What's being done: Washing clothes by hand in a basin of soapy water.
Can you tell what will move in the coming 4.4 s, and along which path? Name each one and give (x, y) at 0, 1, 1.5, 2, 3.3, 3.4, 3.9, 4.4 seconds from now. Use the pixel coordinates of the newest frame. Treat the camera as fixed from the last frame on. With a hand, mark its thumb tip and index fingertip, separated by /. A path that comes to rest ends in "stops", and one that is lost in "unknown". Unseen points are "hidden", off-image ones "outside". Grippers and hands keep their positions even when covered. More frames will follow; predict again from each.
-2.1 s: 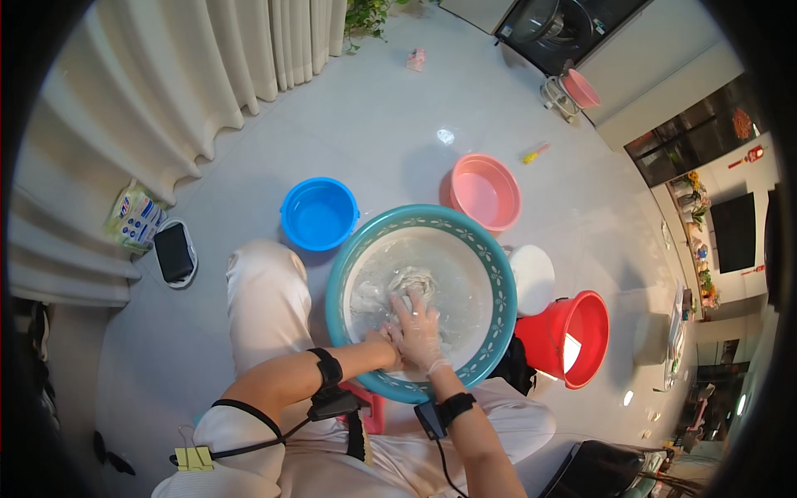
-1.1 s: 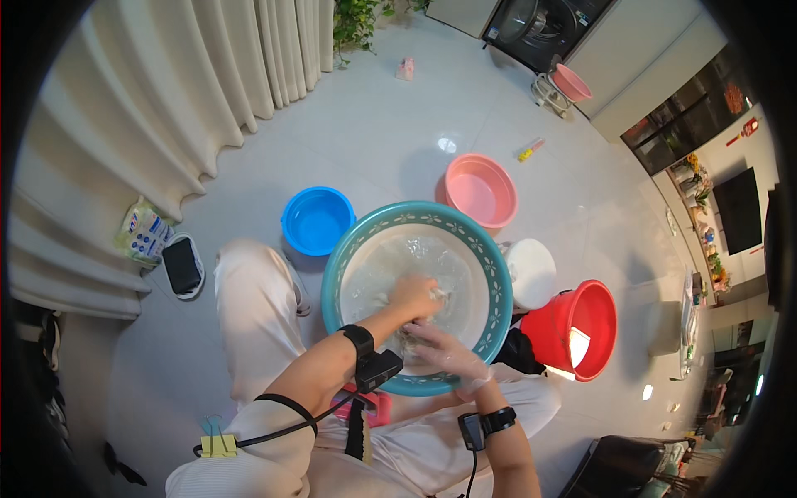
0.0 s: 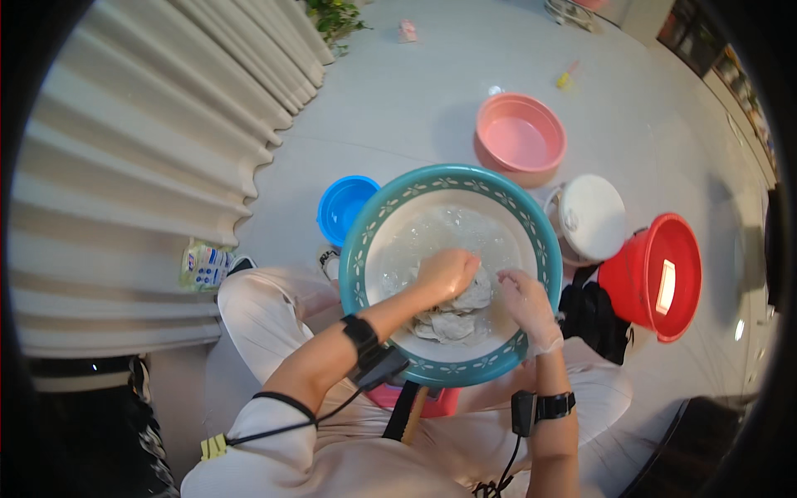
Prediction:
white garment with green print: (453, 311) (437, 289) (448, 268) (432, 282) (423, 302) (431, 298) (447, 275) (442, 284)
left hand: (469, 270)/(465, 269) (436, 234)/(442, 250) (407, 241)/(407, 237) (424, 239)/(437, 259) (407, 250)/(429, 261) (419, 258)/(430, 265) (436, 280)/(426, 244) (410, 235)/(421, 227)
right hand: (504, 277)/(499, 272) (461, 306)/(462, 284) (507, 257)/(504, 238) (429, 276)/(441, 250) (423, 282)/(426, 262) (455, 265)/(455, 249) (472, 259)/(470, 256) (497, 252)/(489, 249)

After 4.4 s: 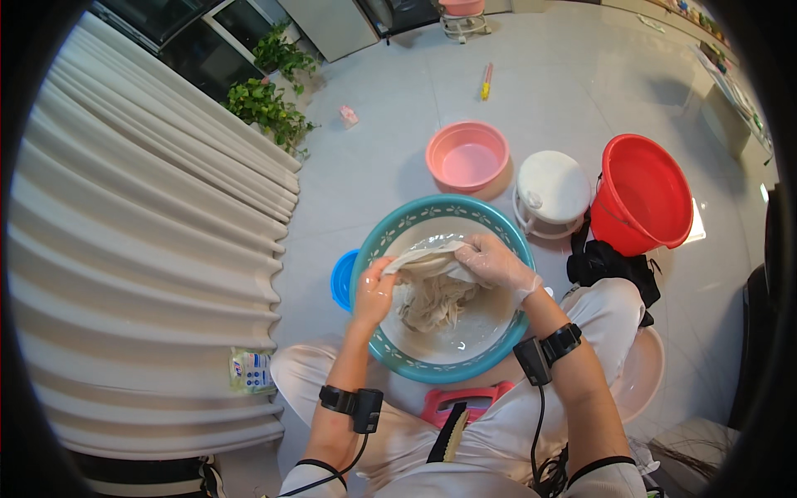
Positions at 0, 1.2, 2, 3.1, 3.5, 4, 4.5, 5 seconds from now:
white garment with green print: (432, 293) (434, 297) (405, 294) (447, 317) (445, 296) (426, 310) (447, 309) (437, 325)
left hand: (393, 267)/(400, 258) (421, 280)/(425, 266) (295, 244)/(320, 215) (427, 270)/(446, 273) (410, 271)/(408, 267) (411, 271)/(430, 272) (429, 280)/(432, 280) (422, 279)/(445, 280)
right hand: (458, 248)/(457, 251) (448, 275)/(439, 273) (475, 261)/(460, 265) (410, 299)/(413, 293) (461, 257)/(467, 249) (399, 312)/(404, 299) (459, 266)/(464, 259) (407, 311)/(409, 304)

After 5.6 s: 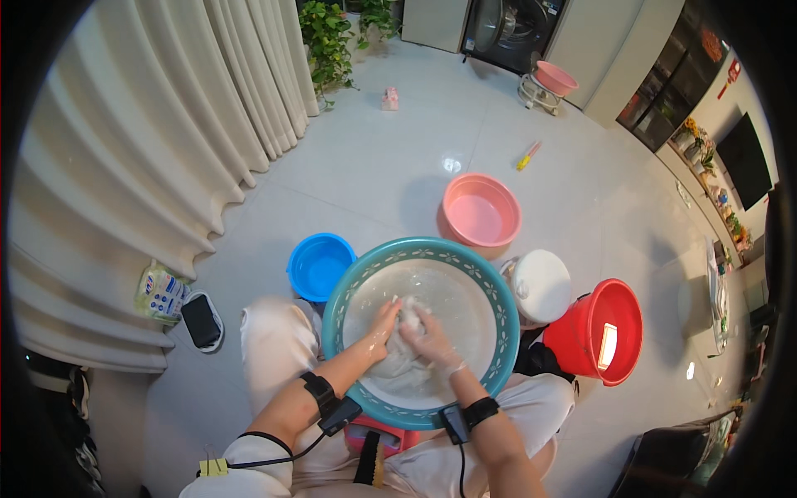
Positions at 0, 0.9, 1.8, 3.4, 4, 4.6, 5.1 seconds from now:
white garment with green print: (406, 349) (413, 331) (413, 330) (424, 357) (419, 356) (401, 352) (417, 349)
left hand: (395, 296)/(398, 301) (398, 305)/(396, 281) (401, 299)/(388, 266) (426, 321)/(430, 329) (404, 313)/(414, 323) (400, 297)/(405, 304) (414, 320)/(408, 301)
right hand: (405, 324)/(416, 304) (441, 328)/(448, 306) (447, 321)/(461, 307) (444, 310)/(448, 311) (392, 336)/(397, 332) (396, 330)/(402, 319) (448, 320)/(447, 323)

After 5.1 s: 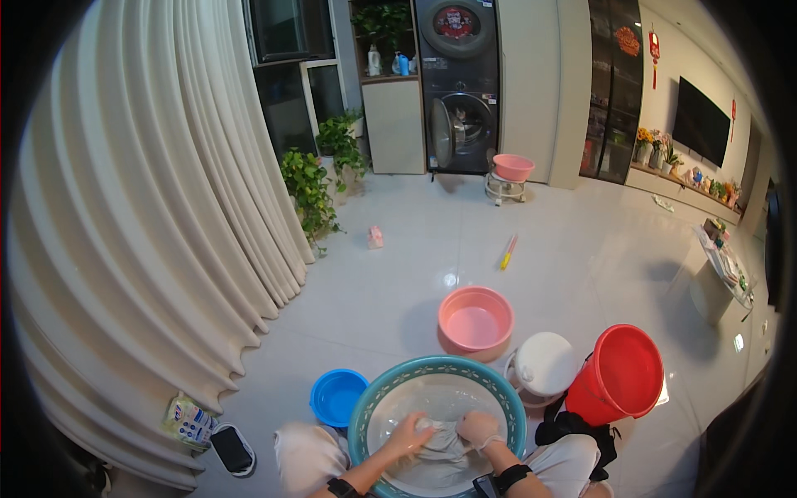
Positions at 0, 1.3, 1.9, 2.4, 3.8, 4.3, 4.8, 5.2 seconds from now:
white garment with green print: (440, 448) (423, 444) (435, 448) (413, 455) (431, 443) (452, 425) (457, 409) (420, 434)
left hand: (431, 425)/(423, 411) (410, 411)/(419, 417) (426, 424)/(438, 430) (409, 414)/(417, 419) (419, 454)/(425, 423) (437, 445)/(440, 427) (399, 391)/(402, 379) (408, 419)/(411, 411)
right hand: (463, 418)/(463, 421) (433, 434)/(434, 418) (432, 419)/(439, 414) (405, 439)/(410, 427) (455, 447)/(455, 435) (472, 418)/(480, 409) (497, 417)/(503, 403) (433, 469)/(425, 459)

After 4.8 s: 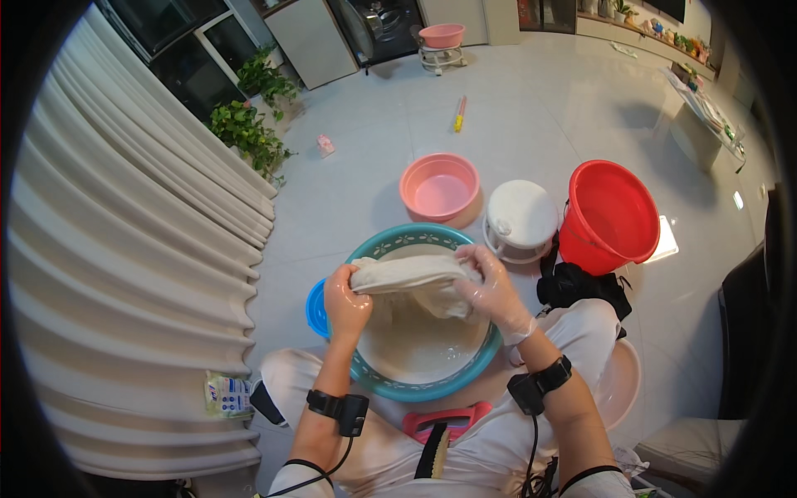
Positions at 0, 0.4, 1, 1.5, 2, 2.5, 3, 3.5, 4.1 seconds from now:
white garment with green print: (415, 281) (399, 319) (406, 322) (413, 319) (406, 321) (401, 324) (415, 316) (411, 314) (406, 319)
left hand: (358, 280)/(353, 267) (384, 306)/(387, 298) (381, 300)/(382, 304) (393, 305)/(414, 305) (386, 308)/(384, 305) (383, 302)/(408, 301) (384, 302)/(394, 297) (367, 302)/(390, 294) (365, 303)/(386, 296)
right hand: (455, 279)/(459, 262) (419, 353)/(410, 344) (402, 315)/(408, 298) (392, 323)/(396, 315) (431, 316)/(432, 295) (392, 342)/(389, 332) (447, 313)/(452, 302) (432, 295)/(425, 289) (428, 316)/(422, 302)

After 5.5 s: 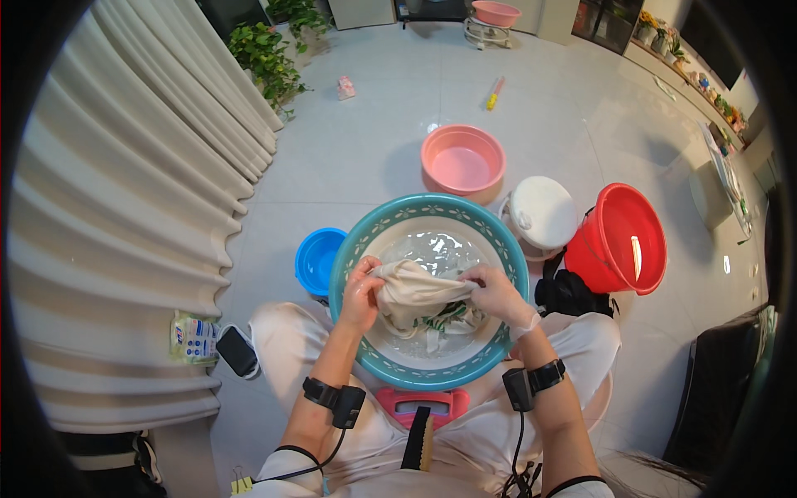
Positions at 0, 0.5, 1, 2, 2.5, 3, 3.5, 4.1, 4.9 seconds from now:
white garment with green print: (421, 299) (419, 309) (417, 294) (435, 309) (440, 304) (440, 305) (442, 303) (447, 303) (401, 296)
left hand: (380, 278)/(380, 263) (393, 286)/(401, 278) (351, 269)/(363, 254) (382, 272)/(391, 271) (419, 294)/(420, 288) (417, 293)/(419, 290) (418, 296)/(421, 293) (430, 304)/(430, 295) (370, 266)/(377, 252)
right hand: (475, 288)/(460, 275) (441, 307)/(431, 282) (471, 291)/(472, 271) (473, 265)/(462, 263) (469, 255)/(459, 252) (463, 258)/(453, 259) (465, 258)/(454, 258) (471, 254)/(460, 254) (434, 292)/(419, 260)

